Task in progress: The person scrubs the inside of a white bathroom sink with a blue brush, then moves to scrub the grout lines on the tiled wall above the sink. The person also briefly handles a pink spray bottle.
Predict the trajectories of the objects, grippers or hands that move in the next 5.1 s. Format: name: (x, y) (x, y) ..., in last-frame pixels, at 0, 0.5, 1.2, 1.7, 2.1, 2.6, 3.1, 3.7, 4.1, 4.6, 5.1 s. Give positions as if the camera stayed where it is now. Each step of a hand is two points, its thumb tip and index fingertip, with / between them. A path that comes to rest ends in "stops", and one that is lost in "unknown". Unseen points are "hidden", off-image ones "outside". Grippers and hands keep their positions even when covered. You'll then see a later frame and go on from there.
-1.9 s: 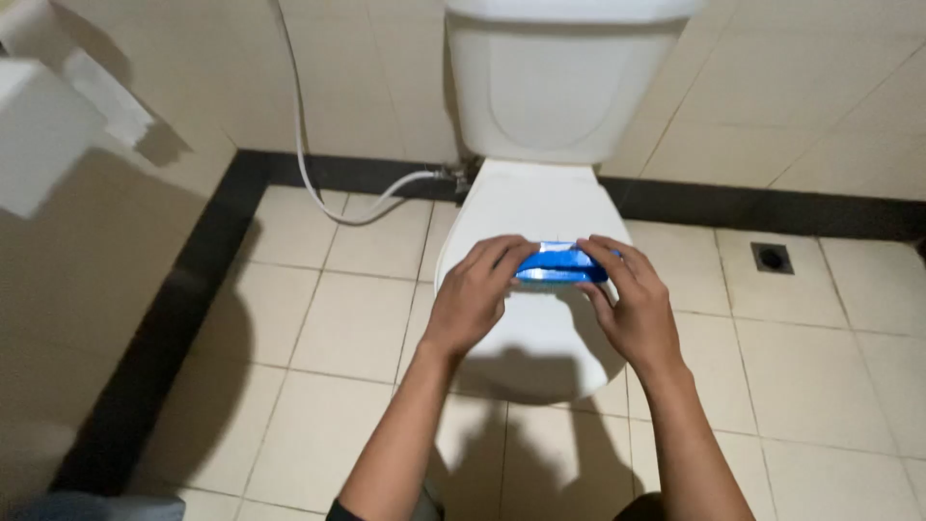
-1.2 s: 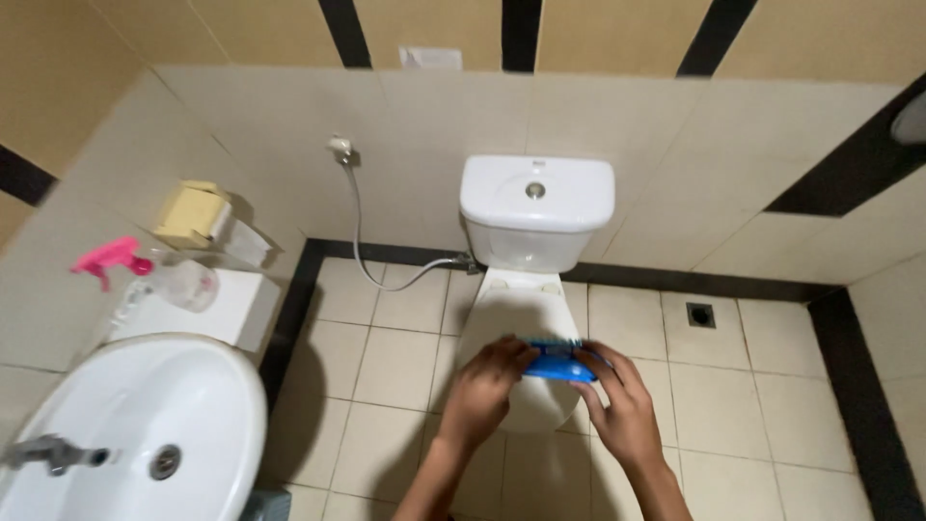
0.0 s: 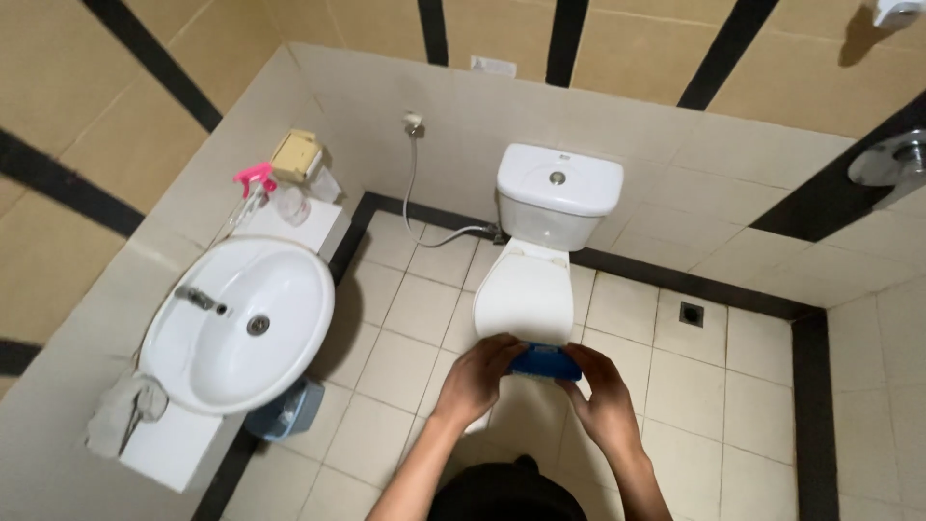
blue scrub brush: (546, 363) (559, 406) (504, 474) (414, 514) outside outside outside outside outside outside outside
left hand: (500, 362)/(520, 347) (516, 411)/(533, 389) (462, 485)/(473, 465) outside/(380, 510) outside outside outside outside outside outside outside
right hand: (560, 379)/(570, 346) (576, 424)/(587, 385) (524, 485)/(522, 444) outside/(427, 481) outside/(347, 513) outside outside outside/(380, 511) outside/(377, 507) outside outside

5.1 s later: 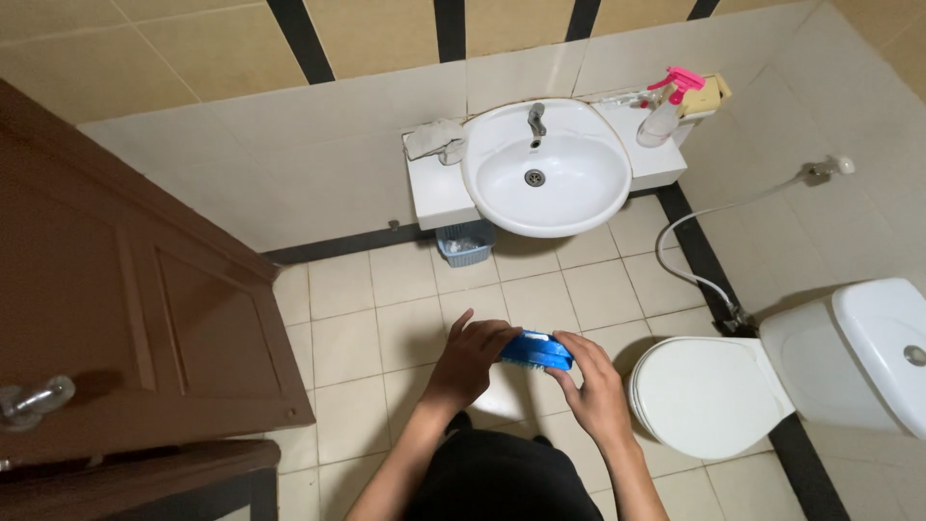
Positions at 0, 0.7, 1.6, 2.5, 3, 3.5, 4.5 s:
blue scrub brush: (535, 350) (511, 342) (487, 351) (522, 324) (568, 281) (594, 266) (559, 205)
left hand: (488, 354)/(516, 331) (473, 346)/(494, 321) (442, 362)/(469, 335) (485, 336)/(503, 307) (532, 294)/(547, 266) (556, 291)/(576, 253) (527, 220)/(542, 193)
right hand: (545, 370)/(554, 333) (520, 361)/(530, 324) (498, 369)/(506, 333) (531, 341)/(540, 306) (579, 294)/(583, 263) (610, 281)/(607, 247) (571, 219)/(571, 188)

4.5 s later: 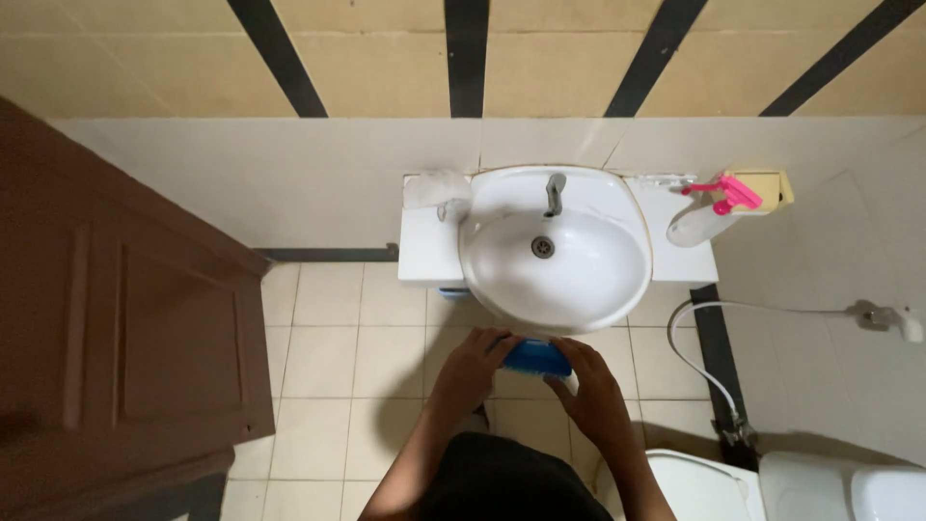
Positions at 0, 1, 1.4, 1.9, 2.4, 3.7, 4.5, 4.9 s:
blue scrub brush: (537, 357) (539, 295) (582, 272) (600, 266) (580, 285) (578, 289) (589, 289) (569, 287)
left hand: (494, 363)/(519, 337) (503, 302)/(524, 277) (545, 288)/(566, 256) (575, 289)/(581, 255) (556, 303)/(560, 280) (553, 309)/(562, 281) (571, 299)/(569, 284) (547, 296)/(549, 280)
right hand: (547, 379)/(556, 339) (551, 312)/(553, 276) (599, 284)/(593, 251) (616, 275)/(602, 245) (597, 288)/(585, 262) (592, 293)/(579, 270) (604, 293)/(584, 272) (581, 292)/(566, 271)

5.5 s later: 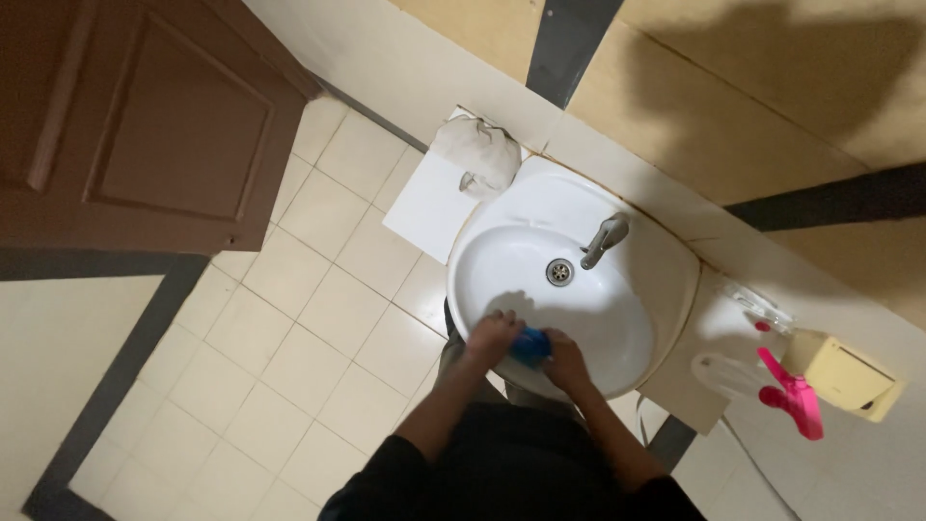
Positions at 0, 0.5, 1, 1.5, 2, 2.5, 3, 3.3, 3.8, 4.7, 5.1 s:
blue scrub brush: (531, 344) (521, 335) (534, 346) (521, 339) (536, 353) (517, 293) (525, 313) (526, 333) (545, 352) (505, 294) (506, 310)
left hand: (508, 339)/(520, 324) (497, 329)/(512, 312) (516, 335)/(527, 328) (498, 331)/(515, 320) (515, 347)/(529, 336) (493, 293)/(504, 280) (494, 315)/(511, 299) (498, 332)/(516, 316) (515, 346)/(536, 334) (491, 279)/(497, 275) (484, 299)/(497, 290)
right hand: (540, 358)/(542, 330) (525, 348)/(531, 326) (544, 365)/(547, 341) (530, 357)/(537, 331) (547, 372)/(552, 350) (529, 304)/(525, 283) (530, 327)/(534, 304) (533, 345)/(537, 324) (556, 361)/(561, 343) (514, 306)/(519, 290) (516, 324)/(522, 303)

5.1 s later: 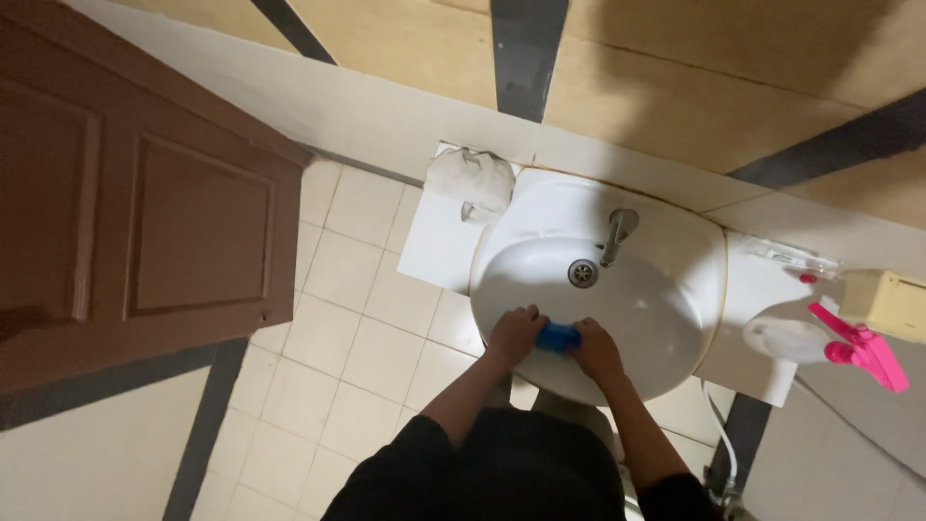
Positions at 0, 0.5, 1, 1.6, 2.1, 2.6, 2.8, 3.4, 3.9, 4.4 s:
blue scrub brush: (557, 337) (524, 320) (536, 334) (527, 302) (561, 352) (630, 379) (664, 378) (604, 402) (643, 390) (585, 389)
left hand: (532, 331)/(543, 319) (507, 308)/(517, 297) (511, 325)/(526, 314) (509, 296)/(519, 285) (533, 354)/(550, 338) (612, 386)/(620, 368) (647, 394)/(646, 372) (579, 403)/(591, 383) (627, 405)/(627, 381) (561, 394)/(574, 373)
right hand: (570, 349)/(571, 326) (533, 332)/(538, 315) (546, 348)/(554, 320) (540, 318)/(543, 294) (577, 357)/(579, 344) (657, 381)/(646, 366) (684, 367)/(676, 360) (622, 422)/(623, 391) (667, 401)/(656, 373) (598, 404)/(597, 370)

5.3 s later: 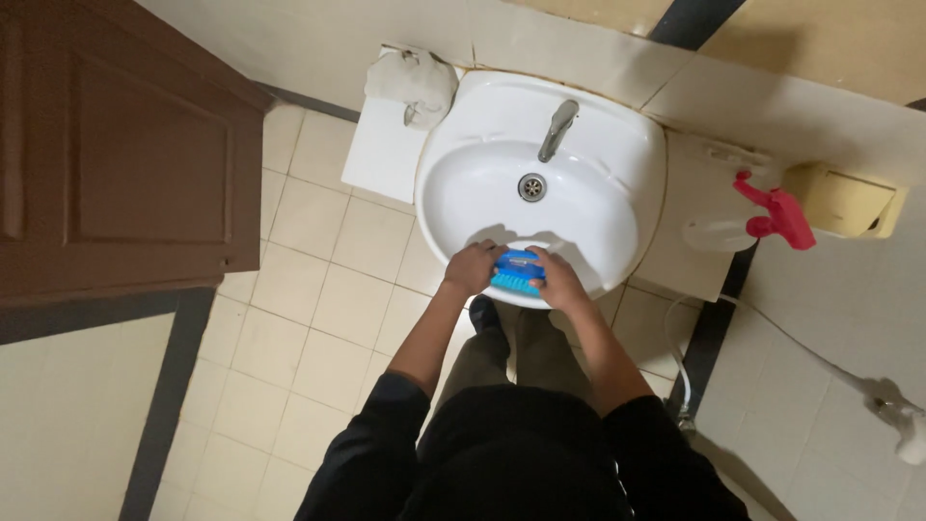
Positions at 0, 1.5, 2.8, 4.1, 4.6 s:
blue scrub brush: (518, 271) (534, 283) (528, 286) (570, 284) (589, 293)
left hand: (494, 271)/(507, 249) (509, 283)/(520, 260) (505, 288)/(511, 266) (547, 295)/(550, 274) (568, 294)/(573, 278)
right hand: (530, 284)/(529, 248) (547, 294)/(541, 257) (546, 299)/(540, 264) (591, 299)/(593, 266) (605, 311)/(607, 279)

